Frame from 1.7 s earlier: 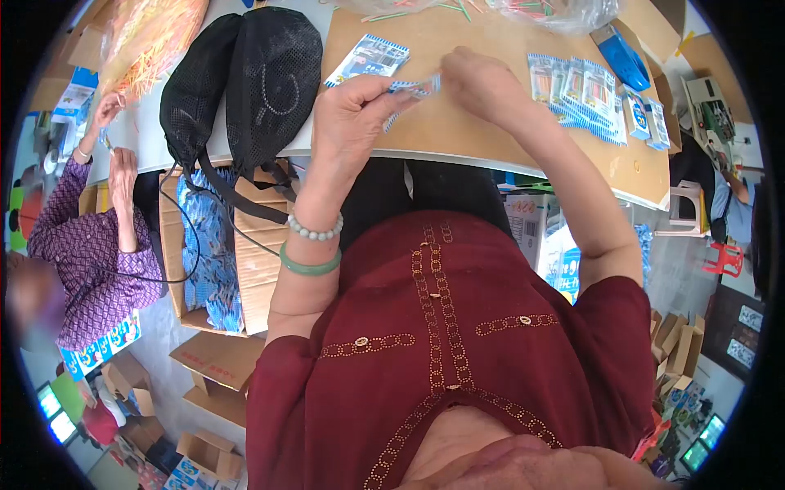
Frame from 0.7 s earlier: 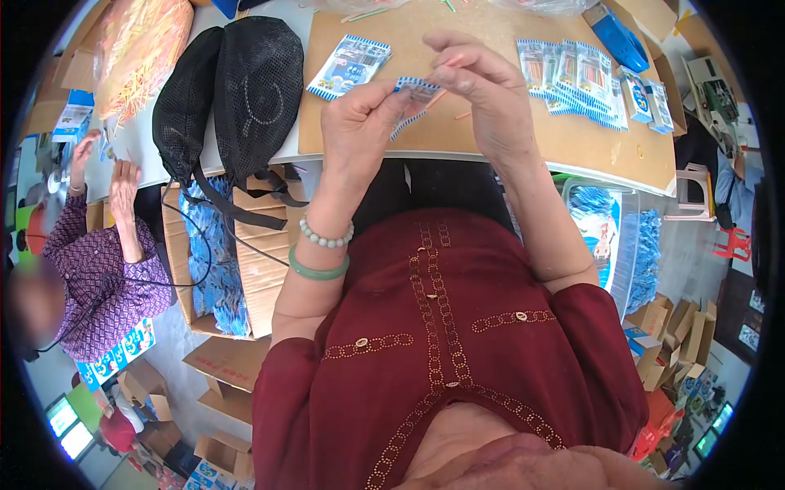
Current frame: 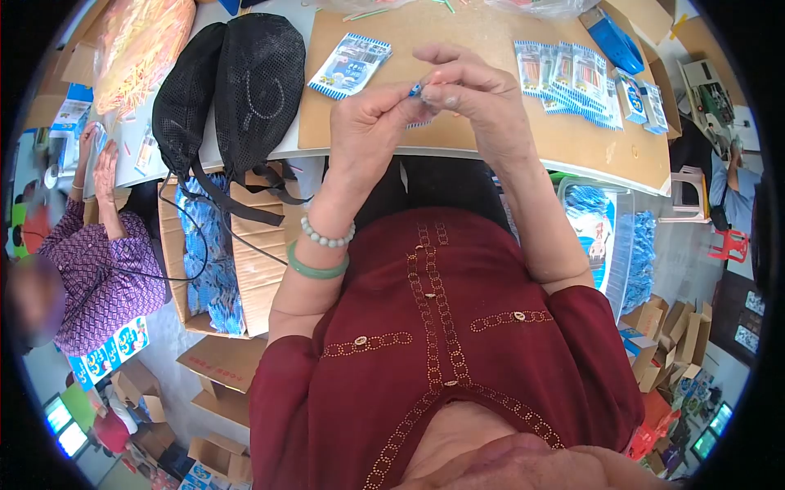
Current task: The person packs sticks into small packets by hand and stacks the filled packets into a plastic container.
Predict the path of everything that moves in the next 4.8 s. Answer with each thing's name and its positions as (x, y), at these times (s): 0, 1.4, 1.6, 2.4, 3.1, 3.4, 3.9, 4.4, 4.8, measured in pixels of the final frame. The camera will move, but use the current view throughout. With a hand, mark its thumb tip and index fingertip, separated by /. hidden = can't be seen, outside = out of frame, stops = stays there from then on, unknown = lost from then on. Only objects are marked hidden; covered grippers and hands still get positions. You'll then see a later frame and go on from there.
blue and white striped packet: (420, 105) (597, 78) stops
blue and white striped packet: (351, 65) (351, 65) (351, 65) (348, 55) (325, 41) (310, 45) (343, 48) (326, 58) (323, 54)
left hand: (421, 98)/(431, 89) (352, 71)/(326, 63) (349, 68)/(328, 54) (332, 59)/(321, 59) (311, 49)/(310, 45) (299, 52)/(302, 50) (331, 54)/(344, 41) (327, 54)/(325, 42) (327, 48)/(331, 39)
right hand: (442, 91)/(432, 78) (577, 74)/(596, 60) (475, 96)/(483, 62) outside outside outside outside outside outside

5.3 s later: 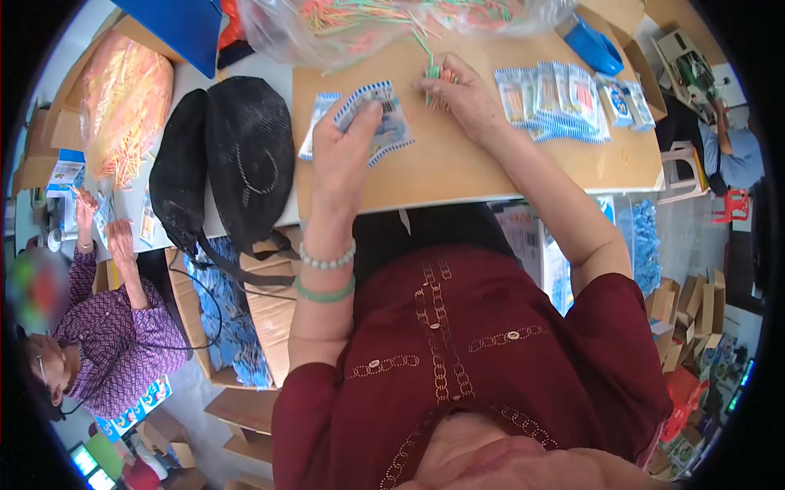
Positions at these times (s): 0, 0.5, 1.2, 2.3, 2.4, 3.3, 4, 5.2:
blue and white striped packet: (377, 121) (388, 148) (398, 159) (430, 170) (429, 169) (433, 173) (433, 170) (420, 127)
bunch of mostly green sticks: (434, 81) (445, 89) (437, 128) (462, 122) (458, 124) (458, 135) (447, 144) (415, 136)
left hand: (374, 107)/(385, 100) (387, 127)/(389, 119) (402, 143)/(400, 150) (438, 159)/(419, 171) (435, 158)/(416, 169) (436, 167)/(422, 173) (433, 164)/(425, 168) (405, 116)/(405, 105)
right hand: (424, 81)/(422, 75) (436, 85)/(429, 81) (415, 136)/(412, 137) (487, 98)/(473, 100) (481, 99)/(470, 101) (489, 98)/(477, 108) (467, 110)/(456, 119) (423, 131)/(419, 118)

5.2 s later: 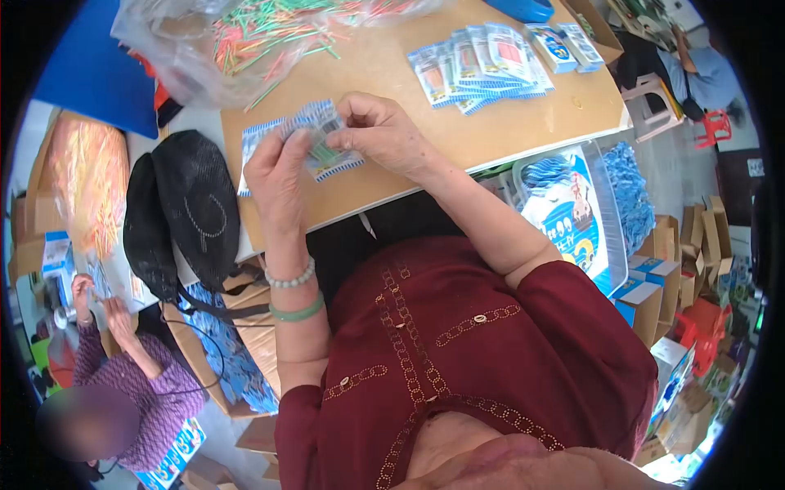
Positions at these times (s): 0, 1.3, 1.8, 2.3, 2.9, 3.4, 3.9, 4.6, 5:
blue and white striped packet: (323, 140) (442, 67) stops
blue and white striped packet: (263, 149) (263, 149) (263, 149) (262, 158) (233, 156) (287, 149) (280, 147) (260, 172) (305, 163)
bunch of pink, yellow and green sticks: hidden hidden hidden hidden outside (343, 93) (345, 76) (348, 52) (362, 92)
left hand: (306, 135)/(304, 124) (295, 150)/(296, 147) (263, 163)/(241, 157) (253, 165)/(235, 165) (220, 160)/(218, 160) (278, 143)/(279, 130) (268, 141)/(272, 133) (245, 169)/(247, 153) (292, 165)/(296, 148)
right hand: (330, 141)/(325, 130) (331, 126)/(336, 119) (310, 94)/(319, 85) (275, 40)/(283, 23) (285, 10)/(289, 21) (331, 94)/(331, 99) (327, 41)/(333, 26) (331, 70)/(335, 76) (341, 93)/(339, 90)

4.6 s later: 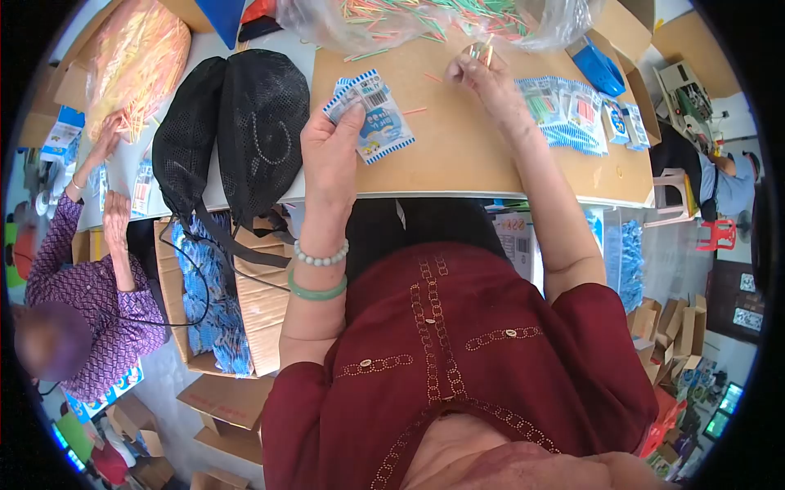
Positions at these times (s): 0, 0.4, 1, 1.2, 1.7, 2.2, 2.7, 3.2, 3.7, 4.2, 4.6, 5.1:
blue and white striped packet: (372, 116) (433, 133) (509, 148) (508, 143) (460, 111) (430, 128) (403, 140) (429, 132) (447, 136) (472, 159) (471, 159) (458, 149)
bunch of pink, yellow and green sticks: (481, 55) (475, 93) (458, 99) (450, 102) (461, 98) (473, 93) (467, 103) (465, 131) (498, 133) (495, 118) (501, 129) hidden
left hand: (361, 106)/(369, 93) (402, 125)/(411, 111) (470, 145)/(481, 141) (470, 142)/(484, 137) (433, 104)/(439, 96) (412, 114)/(419, 101) (392, 121)/(397, 134) (420, 119)/(418, 133) (434, 133)/(433, 122) (461, 151)/(458, 147) (463, 151)/(461, 150) (453, 133)/(457, 127)
right hand: (460, 62)/(459, 69) (459, 85)/(457, 82) (440, 108)/(443, 98) (436, 113)/(434, 101) (439, 106)/(427, 105) (465, 85)/(460, 83) (460, 93)/(454, 89) (454, 121)/(440, 117) (499, 103)/(489, 107) (524, 86)/(506, 91) (526, 102)/(509, 104) (480, 107)/(464, 118)

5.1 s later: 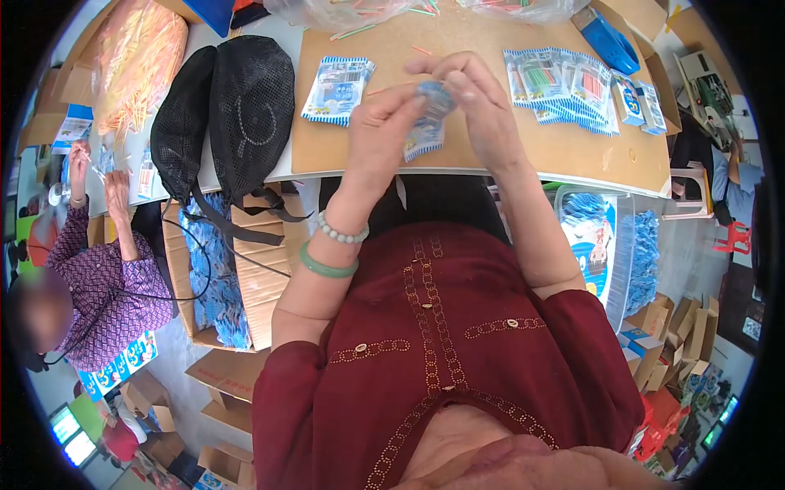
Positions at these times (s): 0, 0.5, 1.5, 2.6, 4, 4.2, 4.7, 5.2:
blue and white striped packet: (427, 120) (421, 106) (588, 87) stops
blue and white striped packet: (337, 89) (337, 89) (337, 89) (322, 74) (389, 106) (390, 100) (425, 110) (434, 115)
bunch of green and yellow sticks: hidden hidden hidden outside (454, 93) (478, 76) (453, 52) (455, 77)
left hand: (427, 105)/(434, 99) (420, 106)/(427, 95) (385, 81)/(387, 70) (321, 78)/(307, 72) (390, 90)/(392, 89) (386, 91)/(386, 96) (416, 106)/(409, 111) (429, 109)/(429, 107)
right hand: (448, 74)/(435, 87) (439, 111)/(438, 112) (603, 76)/(615, 66) outside (444, 78)/(440, 78) (474, 55)/(468, 60) (492, 14)/(471, 28) (474, 65)/(474, 58)

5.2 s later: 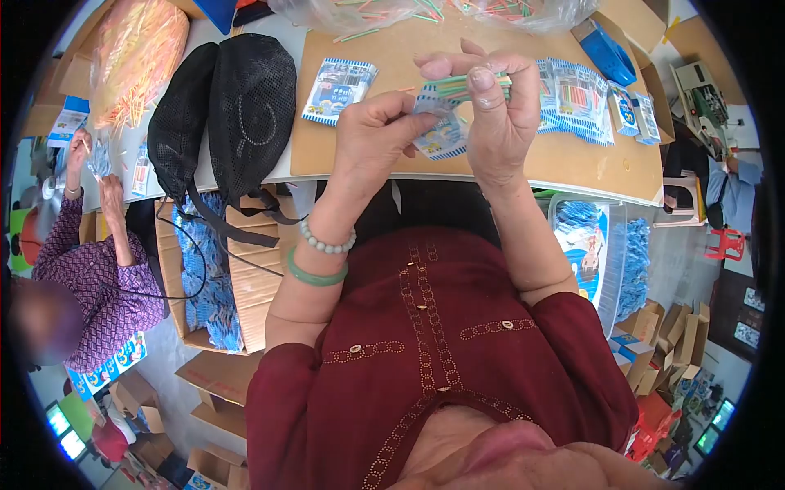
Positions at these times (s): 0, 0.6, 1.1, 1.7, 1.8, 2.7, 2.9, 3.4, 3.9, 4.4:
blue and white striped packet: (439, 122) (442, 122) (416, 105) (439, 109) (446, 123) (591, 82) (573, 80) (560, 64) stops
bunch of green and yellow sticks: (464, 87) (467, 98) (418, 106) hidden hidden hidden hidden hidden hidden hidden
left hand: (433, 117)/(433, 114) (430, 117)/(433, 112) (407, 96)/(416, 85) (437, 103)/(433, 97) (448, 105)/(444, 100) (415, 92)/(412, 75) (350, 83)/(343, 72) (338, 79)/(337, 68) (339, 80)/(337, 70) (367, 51)/(356, 31)
right hand: (483, 76)/(482, 68) (494, 75)/(477, 83) (445, 94)/(440, 77) (441, 126)/(434, 110) (443, 127)/(435, 108) (582, 90)/(589, 74) (590, 62)/(600, 50) outside outside (413, 64)/(407, 59)

